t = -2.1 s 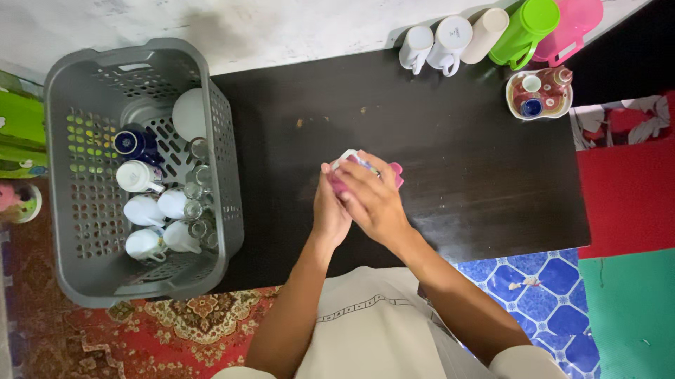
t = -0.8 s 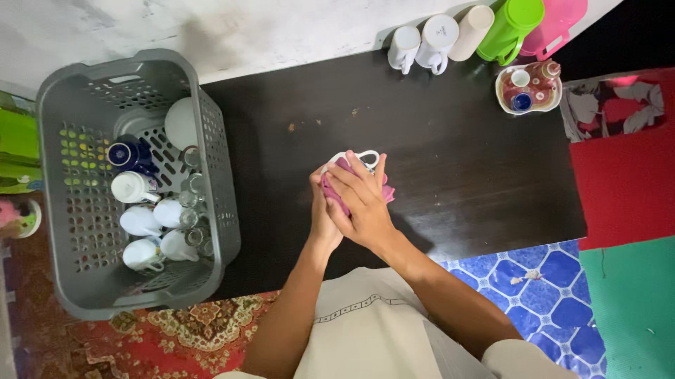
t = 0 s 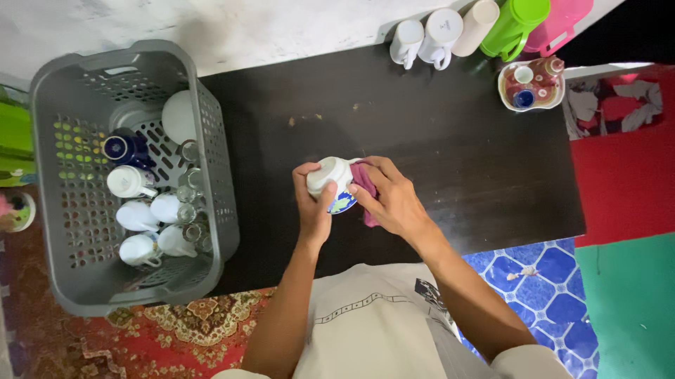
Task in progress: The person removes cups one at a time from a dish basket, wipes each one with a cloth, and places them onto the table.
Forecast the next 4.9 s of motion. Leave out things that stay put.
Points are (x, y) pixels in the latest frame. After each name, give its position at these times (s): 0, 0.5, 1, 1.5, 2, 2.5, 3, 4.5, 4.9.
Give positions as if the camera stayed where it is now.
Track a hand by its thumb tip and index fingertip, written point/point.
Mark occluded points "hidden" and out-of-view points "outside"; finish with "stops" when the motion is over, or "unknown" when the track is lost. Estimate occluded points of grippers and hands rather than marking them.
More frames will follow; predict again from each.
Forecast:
white floral teacup: (333, 184) (336, 194) (330, 198) (337, 198) (335, 193) (330, 192) (333, 196) (341, 185) (346, 177)
pink cloth: (365, 187) (387, 191) (350, 188) (372, 218) (360, 202) (349, 203) (358, 204) (366, 190) (341, 213)
left hand: (332, 186)/(319, 168) (332, 188)/(325, 176) (319, 191)/(322, 178) (330, 192)/(325, 175) (329, 180)/(339, 167) (309, 178)/(341, 176) (312, 180)/(341, 176) (327, 167)/(344, 169) (333, 173)/(340, 160)
right hand: (354, 188)/(357, 168) (370, 202)/(362, 191) (360, 205)/(350, 178) (362, 173)/(351, 178) (364, 184)/(350, 178) (350, 213)/(345, 192) (360, 191)/(348, 176) (348, 211)/(335, 195) (346, 209)/(338, 199)

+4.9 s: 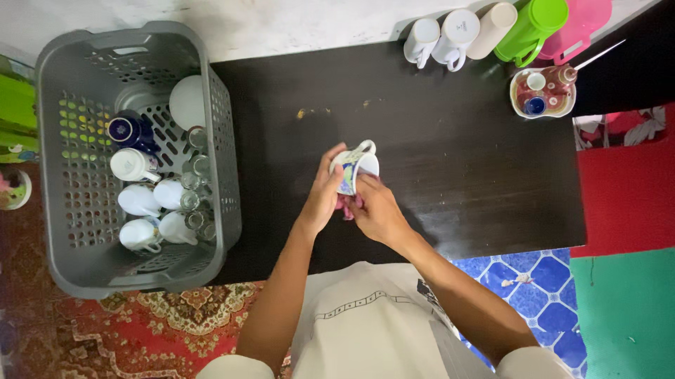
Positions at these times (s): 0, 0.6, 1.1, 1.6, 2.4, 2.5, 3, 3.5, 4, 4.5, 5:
white floral teacup: (353, 169) (341, 181) (347, 174) (341, 173) (339, 179) (339, 178) (341, 170) (343, 174) (343, 173) (339, 179) (331, 173)
pink cloth: (347, 205) (382, 174) (340, 210) (337, 217) (337, 222) (331, 224) (362, 179) (365, 171) (334, 228) (376, 172) (355, 200)
left hand: (341, 164)/(348, 153) (336, 162)/(347, 159) (320, 164)/(354, 157) (329, 168)/(349, 157) (303, 163)/(342, 153) (305, 178)/(342, 149) (324, 155)/(341, 140) (326, 155)/(350, 154) (347, 179)/(344, 141) (338, 158)/(344, 157) (317, 149)/(333, 153)
right hand: (352, 202)/(345, 191) (356, 202)/(347, 196) (351, 210)/(338, 191) (347, 217)/(331, 189) (346, 217)/(330, 194) (336, 211)/(327, 197) (345, 208)/(329, 190) (359, 203)/(342, 186) (343, 209)/(332, 190) (353, 201)/(342, 188) (361, 196)/(357, 167)

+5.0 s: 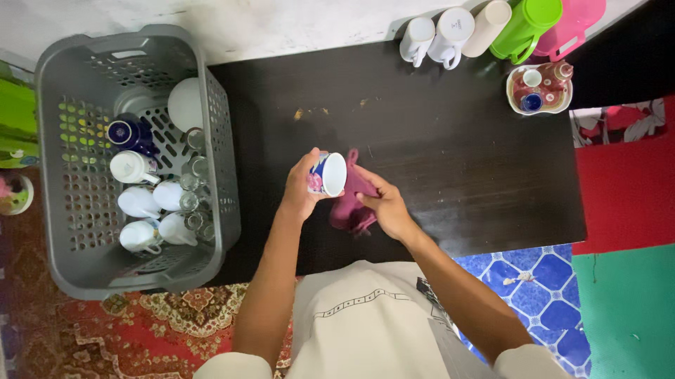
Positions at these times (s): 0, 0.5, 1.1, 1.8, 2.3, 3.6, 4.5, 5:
white floral teacup: (327, 174) (339, 180) (366, 181) (384, 182) (386, 156) (367, 58) (368, 55) (376, 54)
pink cloth: (352, 201) (367, 203) (367, 212) stops
left hand: (313, 151)/(329, 154) (327, 157)/(338, 161) (357, 162)/(359, 161) (371, 182)/(369, 168) (377, 159)/(367, 148) (359, 67)/(353, 69) (362, 65)/(349, 68) (367, 110)/(358, 92)
right hand: (358, 196)/(354, 168) (396, 194)/(395, 178) (370, 202)/(378, 178) (407, 172)/(396, 166) (395, 160)/(401, 149) (370, 73)/(377, 67) (372, 70)/(379, 64) (379, 107)/(389, 87)

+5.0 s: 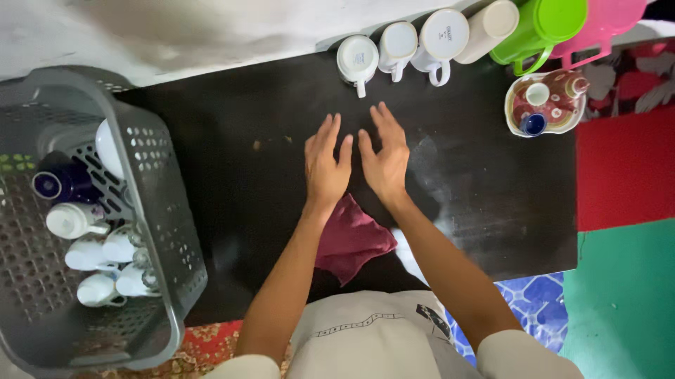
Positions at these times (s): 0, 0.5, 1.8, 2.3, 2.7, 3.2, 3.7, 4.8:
white patterned mug: (73, 220) (73, 220) (73, 220) (73, 220) (73, 220) (94, 223) (97, 222) (110, 293)
left hand: (349, 139)/(337, 115) (328, 213)/(310, 189) (151, 297)/(115, 288) (106, 282)/(67, 274) (107, 238)/(78, 224) (119, 233)/(87, 214) (123, 224)/(87, 212) (121, 285)/(109, 252)
right hand: (364, 133)/(375, 109) (348, 210)/(356, 184) (169, 283)/(141, 267) (124, 272)/(91, 255) (113, 237)/(77, 218) (118, 230)/(70, 210) (117, 221)/(82, 210) (137, 315)/(65, 287)

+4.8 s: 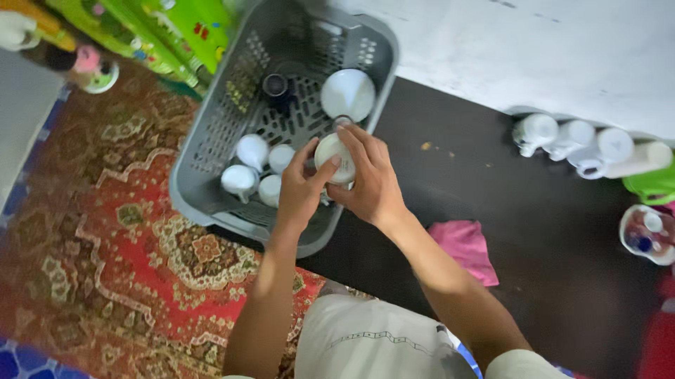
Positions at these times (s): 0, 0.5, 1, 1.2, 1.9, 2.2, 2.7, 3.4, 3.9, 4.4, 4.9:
pink cloth: (466, 248) (466, 248) (466, 248) (466, 248) (427, 256) (465, 244) (498, 238) (488, 239) (491, 247) (502, 248) (497, 240)
white patterned mug: (335, 158) (450, 197) (487, 210) (482, 211) (477, 222) (476, 224) (472, 215) (478, 219) (483, 228) (492, 225) (491, 216)
left hand: (335, 159)/(318, 139) (446, 195)/(435, 169) (491, 239)/(477, 181) (486, 236)/(471, 185) (484, 242)/(466, 200) (483, 242)/(466, 199) (475, 236)/(463, 190) (483, 245)/(471, 192) (478, 256)/(483, 202) (484, 256)/(494, 198) (487, 241)/(493, 191)
right hand: (334, 186)/(341, 129) (430, 218)/(473, 173) (484, 244)/(514, 199) (492, 240)/(510, 203) (449, 244)/(452, 240) (482, 243)/(477, 239) (528, 254)/(505, 230) (503, 237)/(494, 213) (510, 225)/(507, 215) (530, 229)/(519, 215) (503, 248)/(506, 225)

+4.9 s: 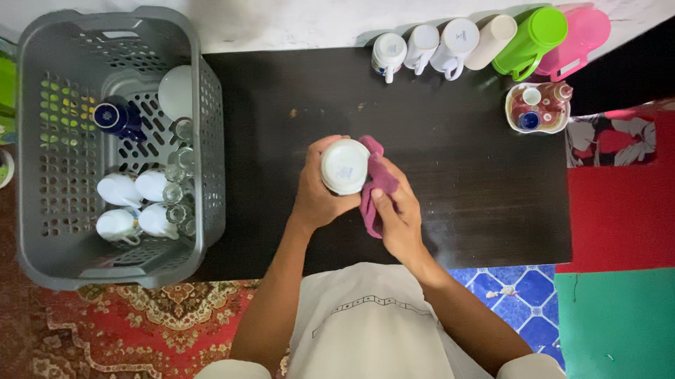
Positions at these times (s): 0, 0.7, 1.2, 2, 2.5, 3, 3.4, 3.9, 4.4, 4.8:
pink cloth: (377, 183) (388, 190) (376, 160) (384, 182) (404, 179) (373, 158) (375, 174) (371, 167) (374, 177) (381, 175)
white patterned mug: (345, 166) (356, 178) (371, 183) (362, 175) (373, 179) (357, 183) (355, 176) (360, 181) stops
left hand: (364, 189)/(340, 140) (371, 205)/(352, 152) (380, 208)/(367, 154) (385, 205)/(331, 127) (385, 206)/(347, 127) (385, 210)/(334, 129) (375, 205)/(338, 131) (371, 208)/(360, 154) (375, 208)/(362, 155) (370, 206)/(358, 154)
right hand: (376, 190)/(372, 166) (393, 181)/(381, 174) (378, 170)/(367, 157) (387, 218)/(372, 202) (411, 171)/(399, 163) (367, 198)/(349, 185) (394, 205)/(372, 189) (384, 191)/(357, 167) (386, 197)/(368, 185) (393, 193)/(377, 176)

